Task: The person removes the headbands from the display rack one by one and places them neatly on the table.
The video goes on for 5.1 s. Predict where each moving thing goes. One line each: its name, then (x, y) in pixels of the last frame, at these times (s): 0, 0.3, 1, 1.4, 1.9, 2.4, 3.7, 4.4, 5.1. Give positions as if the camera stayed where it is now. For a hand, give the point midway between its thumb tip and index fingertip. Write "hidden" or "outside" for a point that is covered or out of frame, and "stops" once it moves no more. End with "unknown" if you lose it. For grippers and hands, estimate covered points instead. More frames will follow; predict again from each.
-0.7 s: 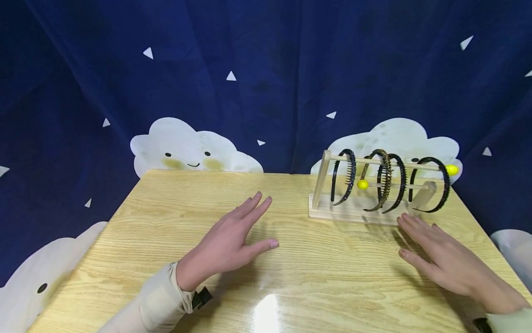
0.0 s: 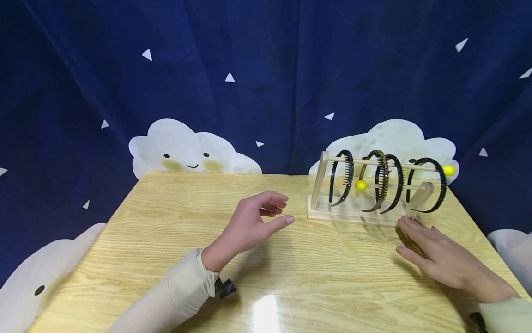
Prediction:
thin black toothed headband: (343, 177) (343, 177) (343, 177) (343, 177) (343, 177) hidden hidden hidden (343, 149)
left hand: (293, 211) (309, 207) (338, 189) (344, 167) (356, 156) (359, 166) (350, 159) (352, 152) (348, 144)

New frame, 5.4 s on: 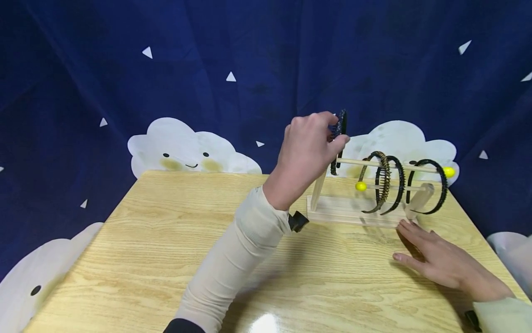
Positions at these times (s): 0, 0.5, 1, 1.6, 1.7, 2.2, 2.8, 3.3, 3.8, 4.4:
thin black toothed headband: (340, 140) (341, 129) (334, 136) (319, 158) (314, 163) (292, 187) (280, 210) (278, 219) (278, 227) (280, 231)
left hand: (344, 129) (343, 119) (324, 123) (297, 140) (293, 144) (277, 165) (268, 189) (267, 200) (269, 205) (271, 212)

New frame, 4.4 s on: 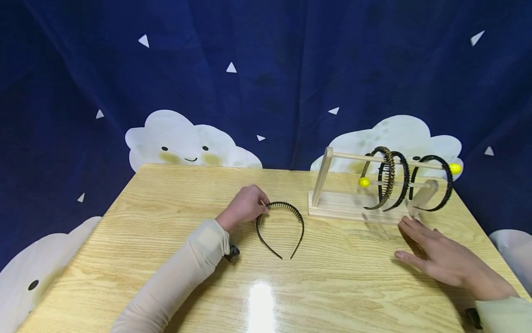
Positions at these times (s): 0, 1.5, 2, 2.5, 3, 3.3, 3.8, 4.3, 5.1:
gold-brown toothed headband: (381, 177) (381, 177) (381, 177) (381, 177) (381, 177) (381, 176) (381, 176) (382, 174) (388, 164)
left hand: (272, 208) (291, 189) (335, 178) (372, 178) (392, 179) (394, 180) (395, 183) (396, 181) (400, 175)

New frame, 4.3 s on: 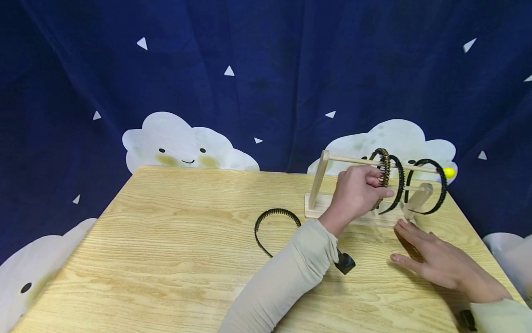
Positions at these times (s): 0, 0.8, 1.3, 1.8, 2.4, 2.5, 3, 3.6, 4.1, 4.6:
gold-brown toothed headband: (378, 177) (385, 167) (383, 160) (381, 152) (366, 150) (364, 150) (354, 155) (351, 174) (342, 196) (343, 226)
left hand: (391, 184) (395, 178) (391, 172) (387, 167) (364, 160) (359, 159) (338, 160) (325, 172) (315, 186) (319, 205)

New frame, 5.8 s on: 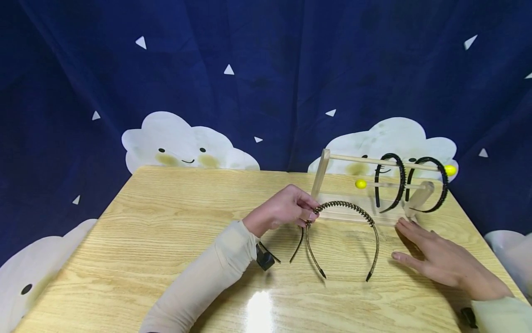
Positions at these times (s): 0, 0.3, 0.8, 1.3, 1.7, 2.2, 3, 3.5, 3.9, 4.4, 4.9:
gold-brown toothed headband: (343, 238) (340, 240) (344, 245) (343, 251) stops
left hand: (320, 213) (320, 215) (323, 220) (325, 225) (326, 227) (316, 225) (315, 230) (320, 228) (335, 214) (368, 184) (389, 160)

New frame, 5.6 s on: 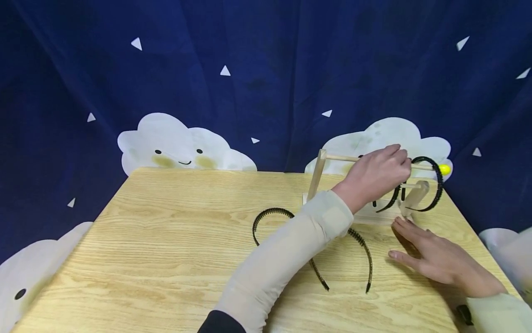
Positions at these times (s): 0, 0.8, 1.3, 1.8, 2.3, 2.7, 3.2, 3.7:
thick black textured headband: (387, 182) (389, 183) (395, 179) (396, 166) (396, 157) (399, 145) (401, 138) (402, 159)
left hand: (402, 161) (400, 163) (406, 152) (407, 145) (411, 135) (419, 121) (423, 108) (419, 110)

